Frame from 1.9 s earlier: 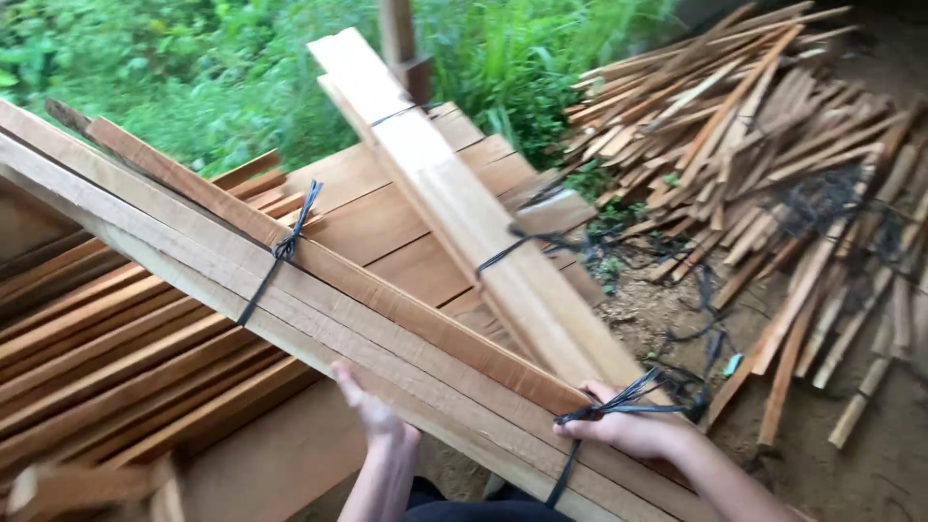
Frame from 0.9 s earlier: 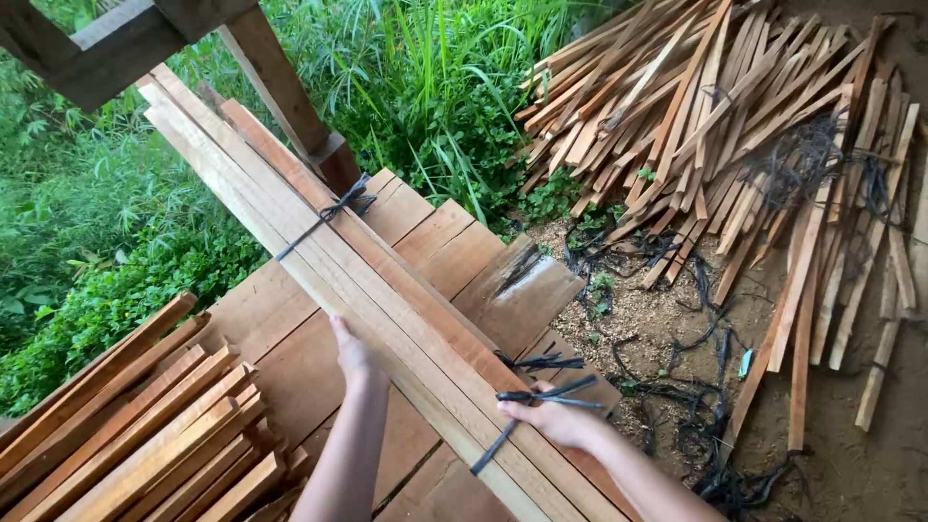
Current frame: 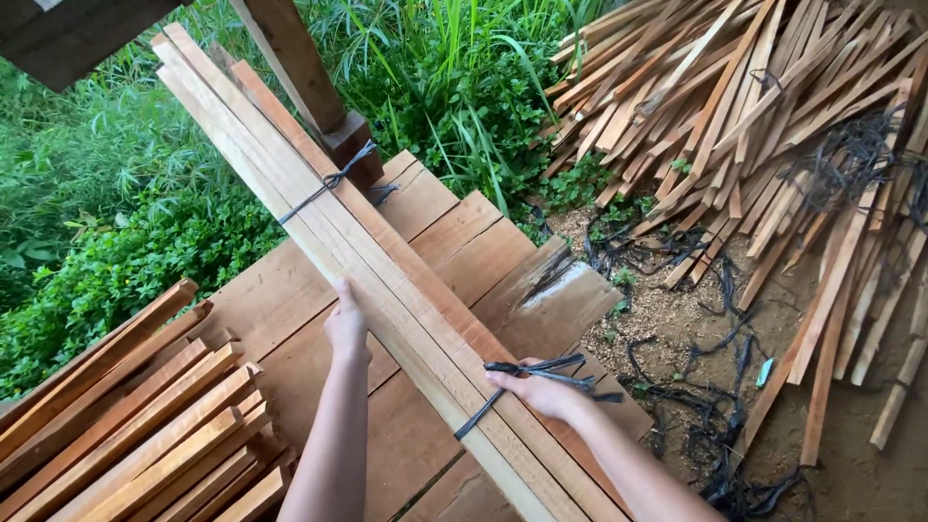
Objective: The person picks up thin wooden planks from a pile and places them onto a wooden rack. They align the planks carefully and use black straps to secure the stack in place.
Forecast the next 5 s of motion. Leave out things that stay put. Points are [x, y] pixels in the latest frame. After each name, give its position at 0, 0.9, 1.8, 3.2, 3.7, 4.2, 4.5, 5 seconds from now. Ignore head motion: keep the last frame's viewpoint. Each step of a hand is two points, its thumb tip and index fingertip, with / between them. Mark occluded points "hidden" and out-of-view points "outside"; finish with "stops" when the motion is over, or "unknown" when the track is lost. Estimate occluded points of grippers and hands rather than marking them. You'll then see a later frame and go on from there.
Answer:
strapped bundle of wooden planks: [428, 336] [426, 340] [462, 359] [514, 344] [517, 345] [523, 346] [528, 346] [541, 375]
left hand: [343, 280]/[365, 297] [425, 409]/[457, 383] [534, 513]/[542, 479] [620, 500]/[595, 478] [624, 502]/[600, 482] [628, 503]/[606, 480] [637, 507]/[609, 483] outside
right hand: [489, 379]/[507, 383] [493, 359]/[478, 356] [602, 475]/[615, 425] [671, 455]/[653, 440] [671, 455]/[654, 440] [680, 457]/[663, 440] [689, 461]/[669, 444] [748, 504]/[697, 507]

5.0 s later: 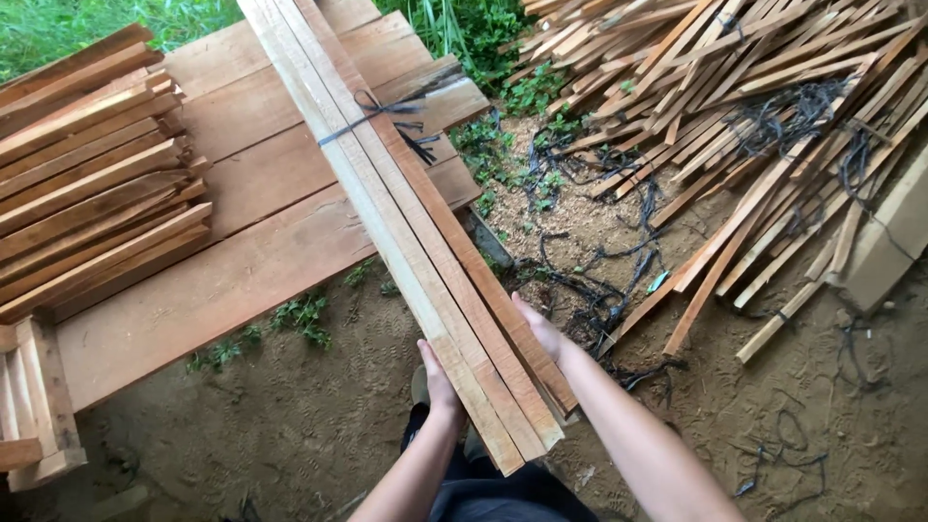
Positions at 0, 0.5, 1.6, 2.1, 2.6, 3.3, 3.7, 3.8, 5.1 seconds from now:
strapped bundle of wooden planks: [352, 126] [367, 117] [364, 129] [359, 153] outside stops
left hand: [419, 347]/[452, 333] [427, 343]/[460, 331] [424, 319]/[410, 313] [423, 299]/[415, 288] [344, 286]/[330, 264] outside outside outside outside
right hand: [514, 294]/[486, 306] [523, 302]/[498, 310] [502, 322]/[504, 302] [446, 290]/[485, 272] [459, 259]/[494, 226] [49, 257]/[53, 216] outside outside outside

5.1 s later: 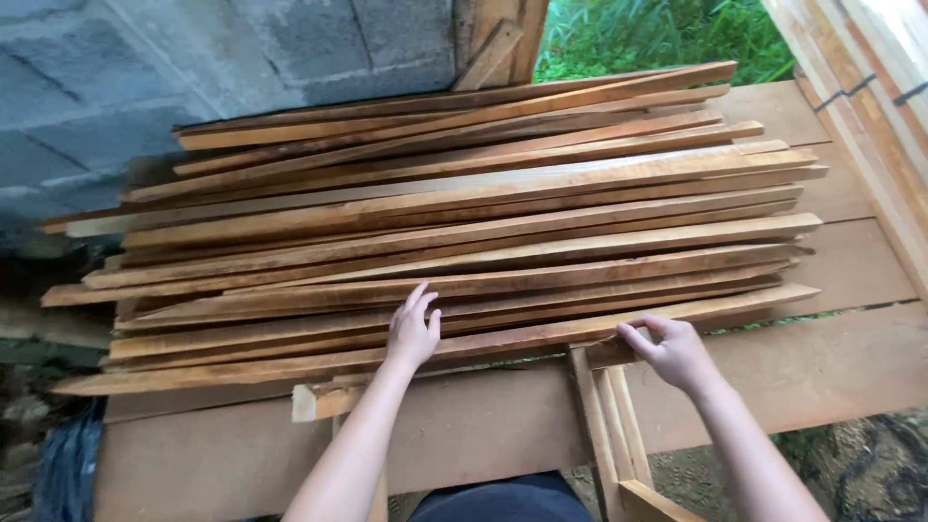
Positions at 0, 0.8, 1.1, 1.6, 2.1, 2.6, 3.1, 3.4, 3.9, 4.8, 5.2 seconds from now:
long tan plank with pointed ends: [450, 348] [458, 354] [469, 337] [483, 382] [470, 427] [474, 400] [475, 401] stops
shorter yellowish plank with square ends: hidden [524, 355] [524, 355] [524, 355] [524, 355] [524, 355] [524, 355] [524, 355] [520, 331] [489, 319] [508, 390]
left hand: [440, 315]/[434, 296] [439, 368]/[436, 344] [427, 356]/[426, 331] [456, 407]/[456, 372] [475, 445]/[471, 420] [465, 418]/[462, 393] [481, 403]/[463, 386] [457, 374]/[447, 348] [448, 359]/[447, 348] [439, 342]/[433, 317] [421, 380]/[425, 344]
right hand: [623, 331]/[625, 325] [542, 357]/[544, 330] [552, 337]/[550, 307] [556, 401]/[569, 373] [536, 436]/[546, 407] [526, 405]/[530, 380] [517, 394]/[528, 376] [526, 356]/[531, 332] [527, 353]/[532, 331] [529, 339]/[533, 308] [554, 365]/[550, 335]

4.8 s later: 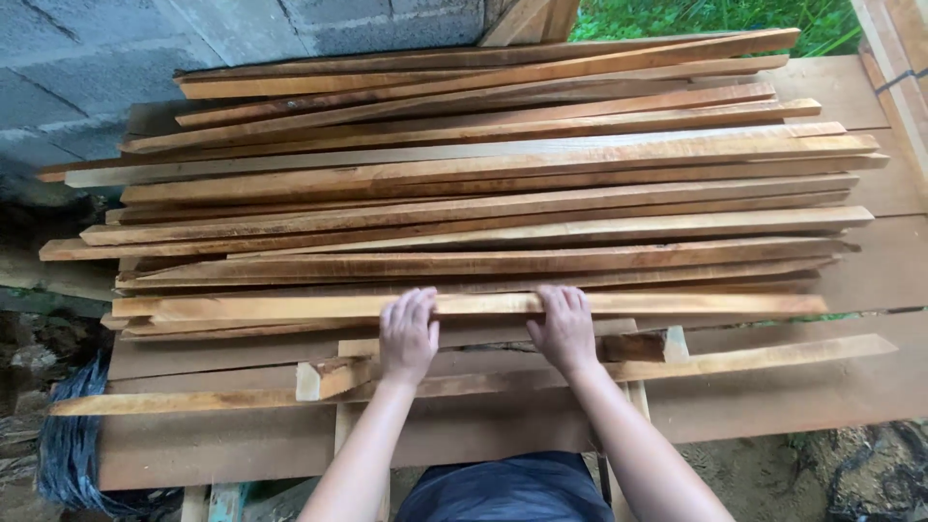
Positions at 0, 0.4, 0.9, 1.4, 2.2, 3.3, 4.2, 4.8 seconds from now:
shorter yellowish plank with square ends: [493, 304] [514, 401] [492, 487] [517, 439] [508, 415] [526, 412] [531, 398] [541, 407]
left hand: [437, 320]/[433, 293] [417, 362]/[422, 326] [437, 464]/[437, 427] [433, 429]/[425, 390] [429, 409]/[438, 377] [438, 359]/[418, 351] [399, 360]/[357, 339] [441, 345]/[401, 326]
right hand: [532, 322]/[539, 291] [558, 356]/[558, 325] [539, 454]/[537, 423] [523, 427]/[519, 390] [529, 408]/[526, 366] [492, 412]/[518, 371] stops

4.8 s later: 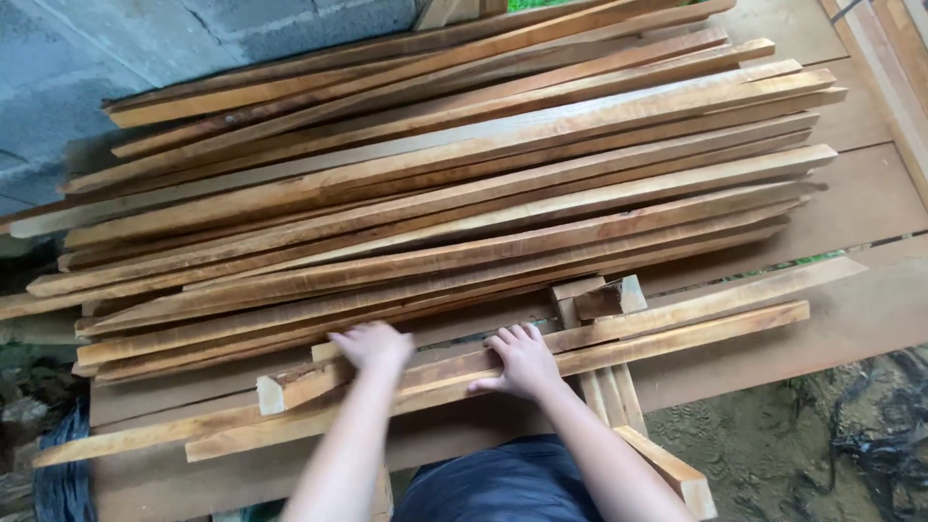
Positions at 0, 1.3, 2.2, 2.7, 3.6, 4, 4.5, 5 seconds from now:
shorter yellowish plank with square ends: [503, 380] [502, 369] [494, 445] [483, 454] [482, 459] [490, 457] [489, 450] [491, 447]
left hand: [412, 333]/[370, 320] [433, 401]/[434, 374] [443, 475]/[423, 444] [449, 480]/[433, 455] [452, 485]/[439, 460] [451, 486]/[437, 461] [451, 479]/[437, 454] [452, 478]/[437, 453]
right hand: [471, 391]/[491, 344] [512, 390]/[519, 354] [509, 459]/[531, 429] [496, 473]/[517, 437] [475, 416]/[492, 389] [454, 376]/[472, 354] [462, 394]/[473, 359] [464, 391]/[470, 360]

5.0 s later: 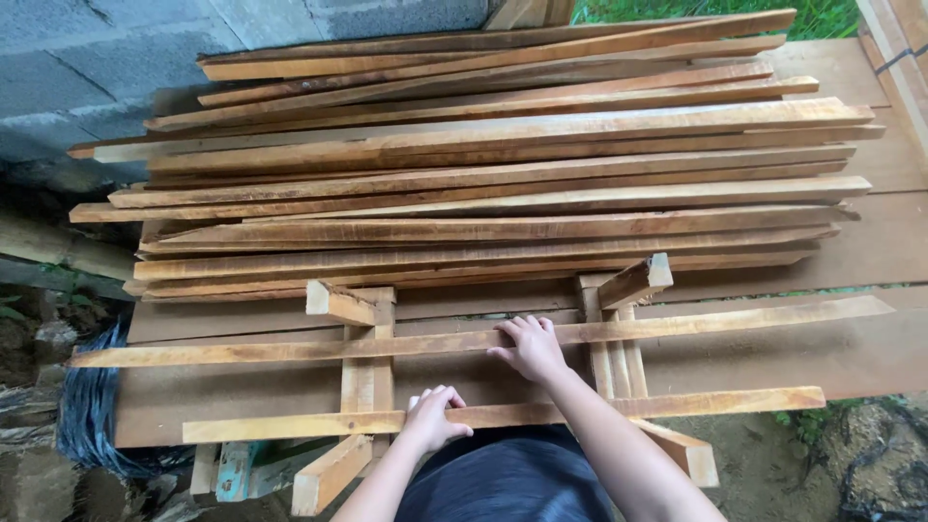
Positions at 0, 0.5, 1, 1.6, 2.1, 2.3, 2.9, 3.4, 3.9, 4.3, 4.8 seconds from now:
reddish-brown plank with dark tapered tips: [496, 229] [496, 229] [481, 228] [486, 216] [495, 371] [476, 374] [476, 375] [487, 373] [484, 382] [472, 393] [473, 395]
left hand: [469, 434]/[457, 410] [490, 413]/[470, 402] [442, 251]/[436, 219] [454, 243]/[435, 201] [457, 393]/[446, 359] [457, 390]/[447, 365] [475, 436]/[442, 378] [475, 434]/[448, 375] [476, 435]/[451, 376] [467, 434]/[448, 373] [454, 437]/[445, 376]
right hand: [490, 353]/[499, 327] [488, 340]/[497, 315] [510, 243]/[520, 214] [520, 232]/[530, 209] [507, 388]/[525, 355] [502, 381]/[510, 359] [503, 383]/[516, 356] [505, 383]/[519, 356] [503, 390]/[521, 363] [501, 399]/[518, 375] [498, 400]/[517, 379]

